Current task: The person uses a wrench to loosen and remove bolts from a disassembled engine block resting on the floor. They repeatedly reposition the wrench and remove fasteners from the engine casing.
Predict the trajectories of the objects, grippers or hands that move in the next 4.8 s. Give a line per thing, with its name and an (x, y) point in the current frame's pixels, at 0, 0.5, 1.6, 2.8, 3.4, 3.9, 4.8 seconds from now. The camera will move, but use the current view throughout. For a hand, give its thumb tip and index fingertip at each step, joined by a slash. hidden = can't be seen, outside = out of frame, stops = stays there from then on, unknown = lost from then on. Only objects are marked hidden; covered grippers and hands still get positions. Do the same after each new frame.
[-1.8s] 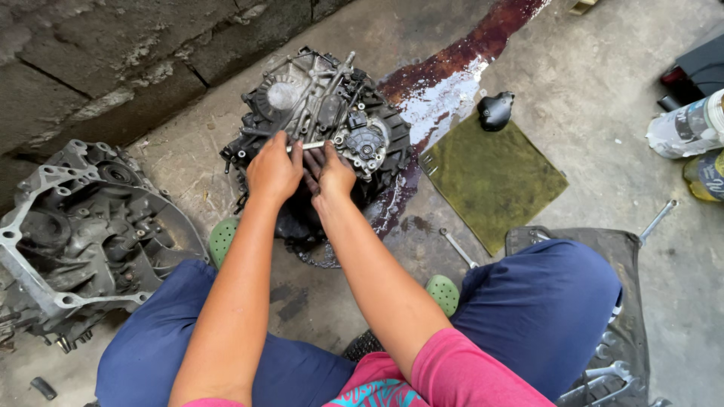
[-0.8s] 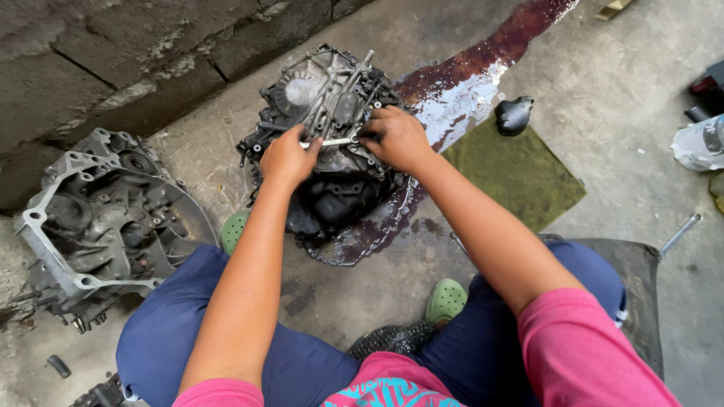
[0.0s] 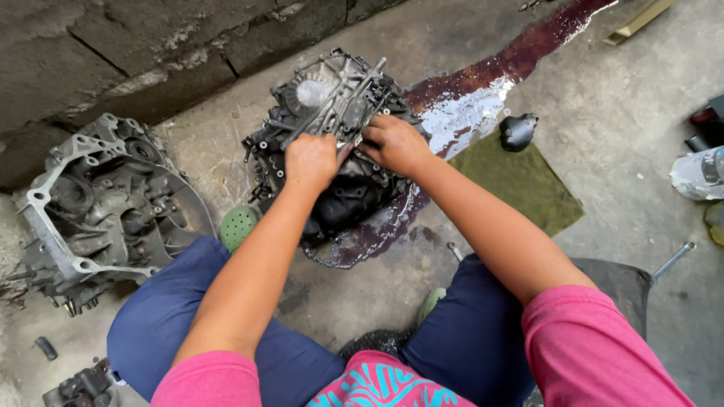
silver combination wrench: (339, 147) (340, 145) (335, 147) (314, 145) hidden hidden hidden
left hand: (352, 145)/(327, 149) (354, 151)/(324, 152) (339, 190)/(315, 151) (308, 186)/(302, 143) (305, 186)/(301, 147) (310, 180)/(299, 153) (320, 133)/(311, 120)
right hand: (361, 150)/(366, 140) (363, 150)/(365, 137) (357, 183)/(364, 141) (315, 185)/(324, 141) (313, 182)/(324, 145) (312, 184)/(322, 149) (326, 151)/(323, 129)

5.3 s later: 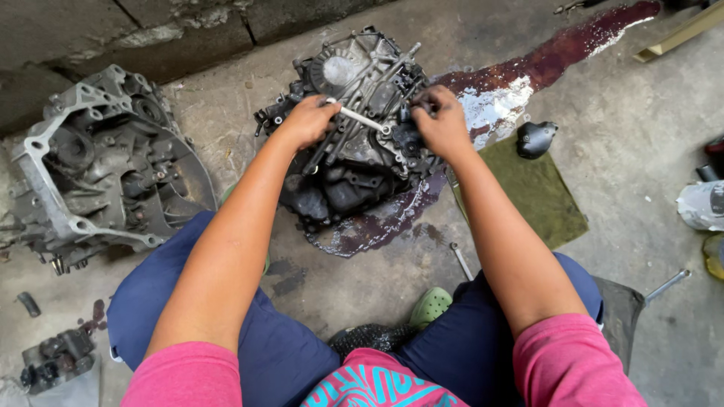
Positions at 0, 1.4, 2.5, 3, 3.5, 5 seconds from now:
silver combination wrench: (359, 118) (361, 120) (346, 122) (342, 126) (352, 119) (343, 110)
silver combination wrench: (462, 262) (462, 262) (462, 262) (462, 261) (461, 256) (310, 96)
left hand: (344, 101)/(343, 102) (376, 136)/(346, 114) (360, 140)/(325, 117) (357, 143)/(322, 121) (343, 106)/(331, 90) (300, 98)/(256, 109)
right hand: (414, 109)/(417, 102) (378, 131)/(422, 106) (442, 149)/(442, 143) (465, 264)/(465, 263) (467, 238)/(485, 242) (348, 113)/(340, 96)

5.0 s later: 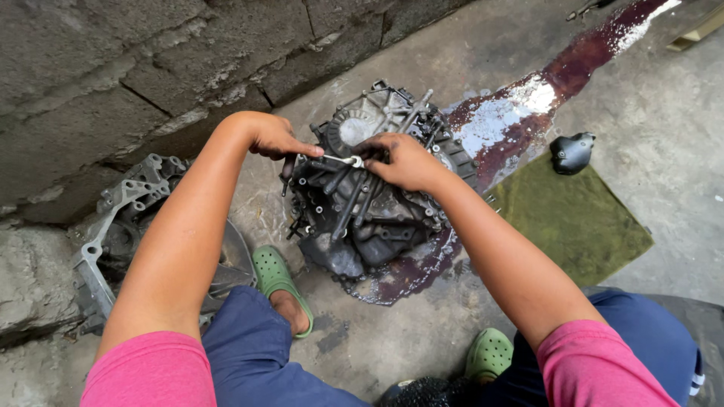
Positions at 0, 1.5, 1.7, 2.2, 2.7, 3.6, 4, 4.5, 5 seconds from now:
silver combination wrench: (364, 164) (361, 171) (361, 170) (356, 164) (354, 165) (356, 166) (357, 168) (380, 170) (371, 168)
silver combination wrench: (330, 157) (331, 161) (338, 154) (344, 146) (338, 149) (337, 146) (333, 147) (336, 141) (332, 146)
left hand: (321, 158)/(281, 174) (317, 174)/(291, 151) (320, 164)/(297, 136) (324, 152)/(295, 133) (320, 152)/(290, 136) (331, 158)/(307, 129) (334, 161)/(301, 133) (341, 161)/(308, 127) (340, 165)/(302, 138)
right hand: (370, 166)/(360, 151) (363, 170)/(358, 164) (364, 172)/(358, 162) (359, 164)/(354, 154) (358, 163)/(351, 158) (360, 166)/(357, 152) (359, 166)/(357, 155) (393, 148)/(396, 136) (374, 164)/(384, 138)

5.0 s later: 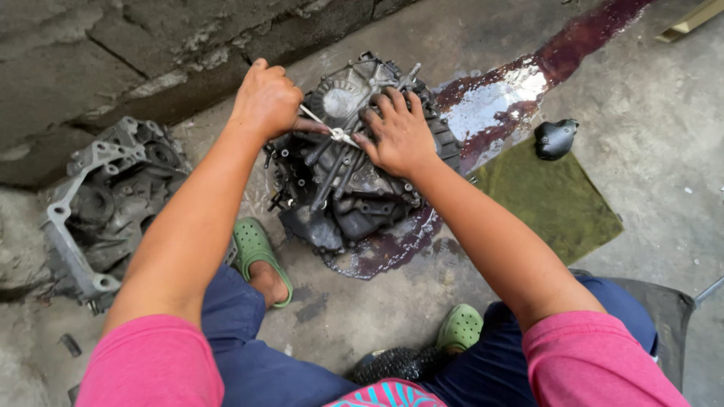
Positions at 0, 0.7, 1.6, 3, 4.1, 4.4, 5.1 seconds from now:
silver combination wrench: (354, 142) hidden hidden (387, 177) (375, 176) (367, 177) (375, 184)
silver combination wrench: (312, 115) (313, 120) (312, 197) (334, 190) (344, 196) (329, 170) hidden
left hand: (323, 138)/(285, 107) (323, 135)/(293, 110) (325, 198)/(294, 213) (348, 192)/(349, 203) (345, 189)/(353, 185) (332, 177)/(337, 179) (382, 168)/(382, 172)
right hand: (357, 138)/(369, 112) (321, 141)/(336, 130) (329, 206)/(337, 186) (387, 197)/(398, 177) (373, 188)/(377, 174) (366, 186)/(369, 176) (379, 188)/(373, 183)

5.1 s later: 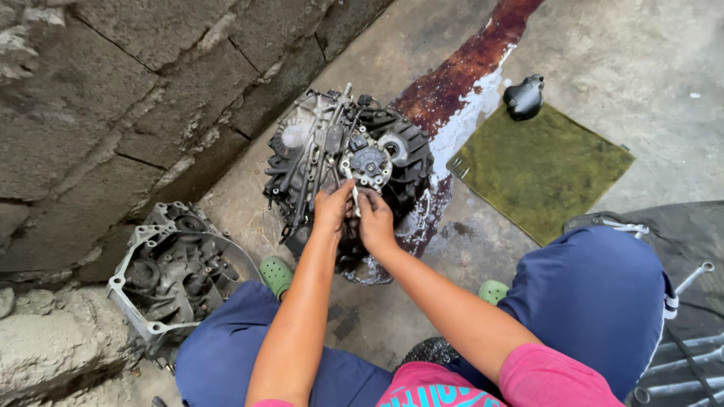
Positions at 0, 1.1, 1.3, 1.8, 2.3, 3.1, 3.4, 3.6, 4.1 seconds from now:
silver combination wrench: (353, 192) (358, 186) (359, 188) (365, 195) (372, 179) (359, 178) (368, 181) (363, 178) (359, 183)
silver combination wrench: hidden (473, 228) (497, 230) (501, 241) hidden hidden hidden hidden hidden
left hand: (354, 177)/(356, 181) (351, 177)/(352, 179) (352, 179)/(352, 182) (356, 186)/(360, 189) (366, 174)/(370, 176) (341, 178)/(341, 160) (348, 172)/(350, 158) stops
right hand: (356, 194)/(352, 193) (477, 241)/(478, 242) (478, 239)/(480, 241) (508, 246)/(530, 243) (373, 193)/(387, 181) (366, 186)/(372, 183) (372, 166)/(388, 164) (373, 186)/(380, 189) (366, 197)/(365, 206)

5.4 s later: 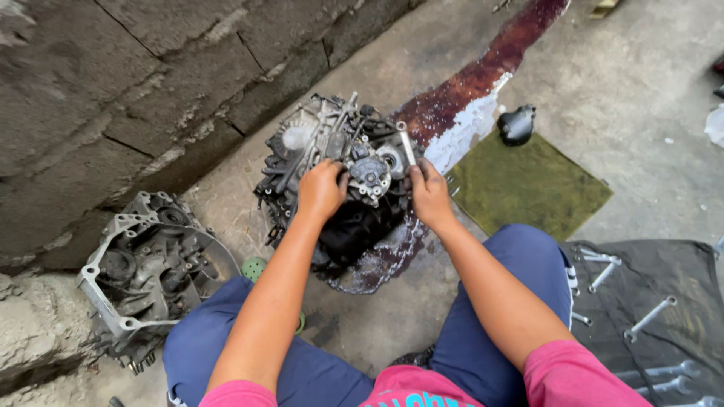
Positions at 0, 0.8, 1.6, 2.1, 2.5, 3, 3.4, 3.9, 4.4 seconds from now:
silver combination wrench: (407, 148) (388, 155) stops
right hand: (414, 166)/(409, 172) (397, 171)/(396, 178) stops

